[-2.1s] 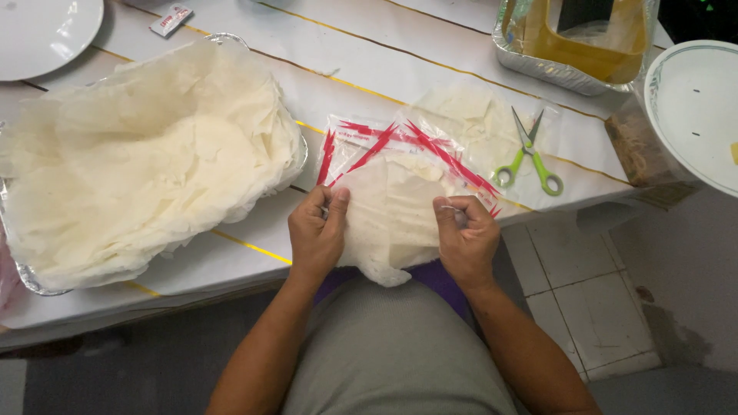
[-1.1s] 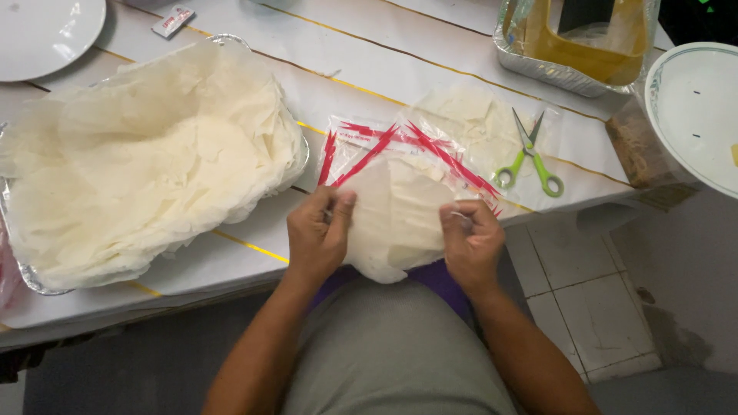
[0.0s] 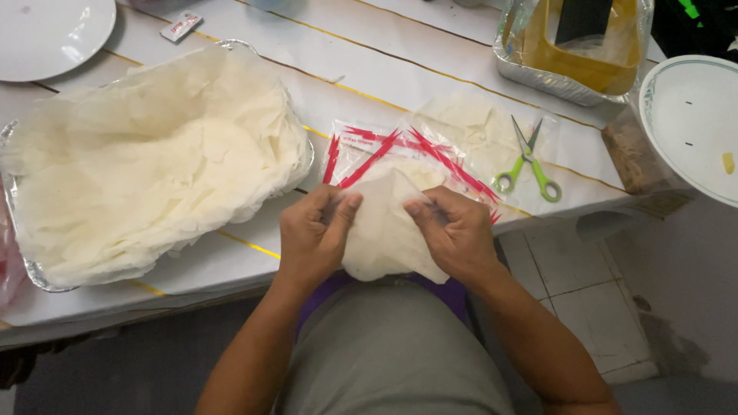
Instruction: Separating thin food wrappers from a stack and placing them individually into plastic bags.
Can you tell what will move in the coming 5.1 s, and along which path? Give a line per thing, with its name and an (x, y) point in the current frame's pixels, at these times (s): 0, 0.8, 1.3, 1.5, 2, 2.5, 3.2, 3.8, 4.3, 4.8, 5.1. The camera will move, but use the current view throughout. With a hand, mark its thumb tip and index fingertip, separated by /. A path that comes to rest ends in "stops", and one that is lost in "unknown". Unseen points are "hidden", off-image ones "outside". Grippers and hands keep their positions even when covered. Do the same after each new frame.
thin round translucent wrapper: (386, 225) (378, 215) (376, 215) (376, 216) (387, 224) (389, 226) (379, 220) (374, 222) (382, 241) (390, 246) (392, 244)
thin round translucent wrapper: (395, 231) (388, 226) (387, 227) (388, 226) (397, 230) (398, 233) (397, 230) (395, 230) (400, 245) (404, 247) (407, 245)
left hand: (356, 192)/(355, 204) (321, 189)/(325, 206) (314, 189)/(321, 205) (318, 190)/(322, 205) (359, 200)/(355, 201) (353, 193)/(352, 202) (324, 185)/(326, 198) (322, 187)/(324, 200) (360, 203)/(358, 200) (367, 218)/(366, 219) (378, 240)/(371, 231)
right hand: (408, 198)/(410, 211) (430, 195)/(429, 211) (438, 195)/(435, 210) (439, 199)/(436, 215) (427, 217)/(432, 218) (432, 204)/(434, 218) (441, 202)/(439, 218) (439, 206)/(439, 221) (433, 220)/(433, 226) (439, 212)/(436, 220) (448, 208)/(443, 220)

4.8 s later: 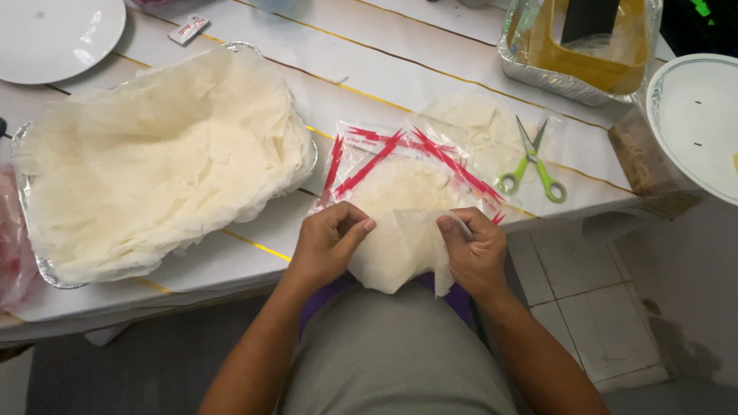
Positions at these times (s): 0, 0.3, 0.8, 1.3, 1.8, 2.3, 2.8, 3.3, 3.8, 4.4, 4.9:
thin round translucent wrapper: (392, 247) (394, 245) (391, 238) (392, 233) (380, 230) (381, 228) (375, 228) (375, 224) (374, 225) (382, 234) (383, 237)
thin round translucent wrapper: (406, 248) (409, 246) (411, 246) (409, 235) (406, 239) (403, 234) (398, 232) (398, 230) (399, 230) (403, 236) (403, 238)
left hand: (370, 219)/(369, 220) (380, 241)/(374, 232) (365, 215)/(360, 219) (376, 206)/(373, 209) (350, 193)/(350, 208) (340, 190)/(345, 204) (330, 192)/(335, 206) (321, 191)/(325, 207) (318, 191)/(324, 205) (342, 213)/(341, 213) (352, 212)/(351, 208)
right hand: (441, 213)/(439, 221) (451, 209)/(446, 221) (450, 211)/(447, 216) (436, 213)/(434, 215) (437, 207)/(436, 221) (445, 205)/(441, 219) (447, 208)/(443, 222) (454, 208)/(447, 223) (456, 212)/(451, 226) (456, 217)/(451, 231) (452, 217)/(447, 232)

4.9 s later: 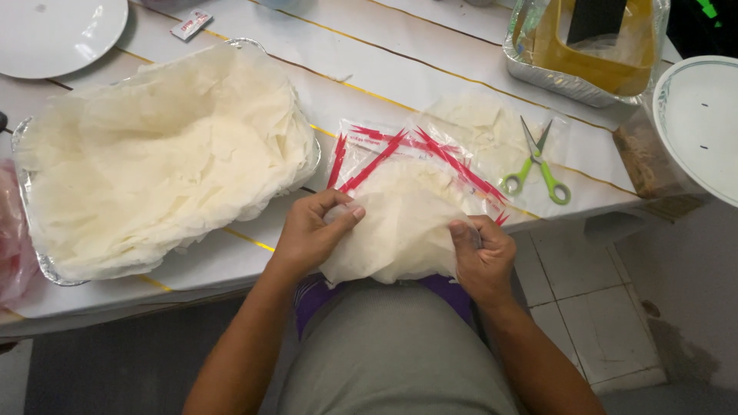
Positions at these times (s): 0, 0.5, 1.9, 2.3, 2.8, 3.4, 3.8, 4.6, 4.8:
thin round translucent wrapper: (386, 236) (406, 227) (362, 233) (359, 230) (354, 228) (350, 228) (344, 229) (336, 223) (335, 226)
left hand: (356, 211)/(355, 207) (374, 196)/(378, 196) (330, 199)/(330, 207) (321, 196)/(323, 206) (315, 193)/(317, 203) (304, 194)/(308, 208) (298, 196)/(302, 209) (301, 184)/(300, 198) (299, 190)/(298, 204)
right hand: (456, 218)/(451, 232) (442, 244)/(446, 224) (430, 212)/(433, 220) (439, 211)/(439, 218) (446, 212)/(446, 219) (456, 212)/(456, 223) stops

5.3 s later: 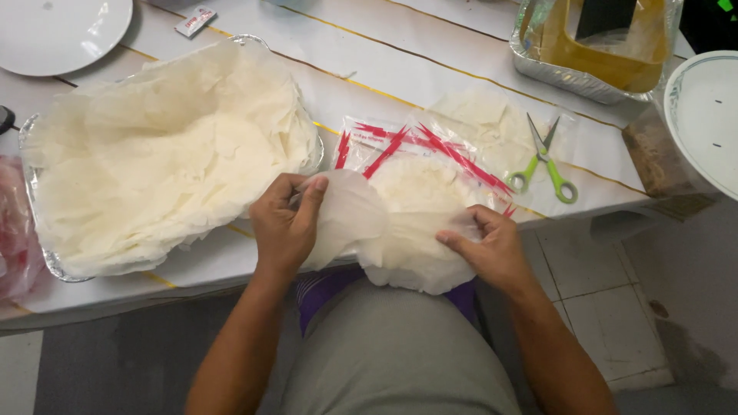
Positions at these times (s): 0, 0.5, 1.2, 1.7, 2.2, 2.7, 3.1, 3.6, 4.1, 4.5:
thin round translucent wrapper: (340, 216) (402, 233) (430, 188) (437, 187) (427, 217) (360, 192) (374, 202) (364, 198) (369, 196) (374, 196)
thin round translucent wrapper: (417, 249) (408, 247) (418, 231) (422, 227) (439, 219) (428, 218) (414, 211) (411, 214) (431, 207) (414, 230)
left hand: (318, 177)/(316, 190) (434, 204)/(439, 190) (388, 219)/(363, 182) (392, 241)/(375, 221) (380, 203)/(373, 200) (387, 142)/(394, 144) (389, 136)/(390, 141) (360, 140)/(364, 139) (366, 150)/(367, 148) (365, 155)/(367, 152)
right hand: (434, 237)/(449, 224) (424, 249)/(469, 164) (444, 182)/(454, 176) (456, 176)/(462, 177) (480, 191)/(483, 175) (435, 260)/(437, 245) (463, 230)/(440, 214) (419, 223)/(434, 182) (437, 230)/(453, 208) (425, 246)/(431, 223)

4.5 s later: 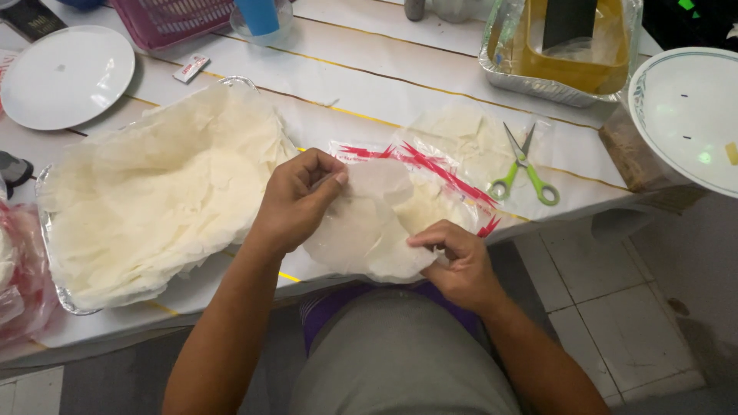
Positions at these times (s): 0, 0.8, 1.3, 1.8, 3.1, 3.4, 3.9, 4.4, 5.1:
thin round translucent wrapper: (355, 216) (364, 226) (350, 229) (345, 228) (335, 226) (332, 228) (320, 232) (371, 220) (407, 249)
thin round translucent wrapper: (398, 244) (418, 235) (425, 234) (427, 235) (440, 232) (442, 232) (468, 236) (507, 214) (472, 247)
left hand: (343, 178)/(346, 175) (354, 196)/(356, 192) (342, 194)/(346, 188) (332, 193)/(336, 186) (316, 194)/(320, 189) (312, 194)/(314, 188) (301, 199)/(303, 191) (349, 183)/(348, 180) (440, 220)/(440, 203)
right hand: (410, 259)/(413, 236) (427, 252)/(427, 221) (449, 199)/(454, 202) (455, 199)/(459, 203) (476, 198)/(477, 203) (479, 200)/(480, 202) (501, 197)/(502, 198) (487, 166)/(502, 160) (434, 217)/(439, 209)

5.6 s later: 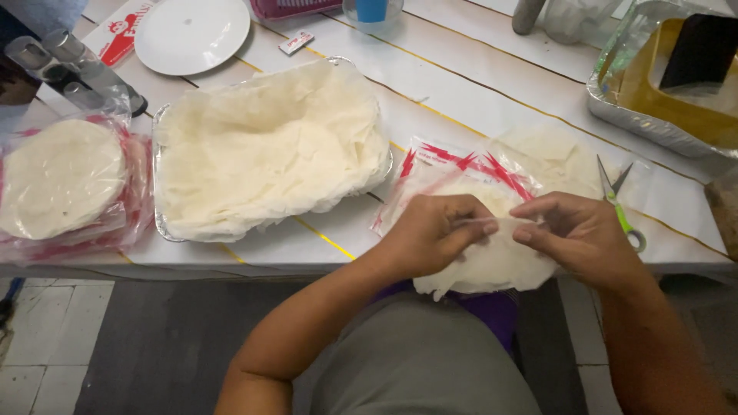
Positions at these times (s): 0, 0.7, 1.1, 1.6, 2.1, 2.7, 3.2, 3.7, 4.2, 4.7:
thin round translucent wrapper: (482, 256) (326, 64) (237, 51) (194, 65) (175, 86) (195, 154) (186, 165) (167, 161) stops
thin round translucent wrapper: (496, 256) (332, 69) (244, 56) (203, 69) (185, 88) (203, 156) (198, 164) (209, 160) (214, 131) (215, 127)
left hand: (494, 227)/(489, 235) (305, 5)/(303, 18) outside (131, 2)/(125, 15) (137, 34)/(105, 34) (147, 143)/(150, 152) (155, 154)/(126, 142) (255, 162)/(253, 175) (249, 144)/(250, 135) (236, 133)/(234, 113)
right hand: (515, 235)/(513, 220) (519, 213)/(523, 202) (520, 217)/(522, 204) (517, 217)/(521, 205) (515, 220)/(521, 205) (514, 220)/(520, 206) (512, 223)/(518, 208) stops

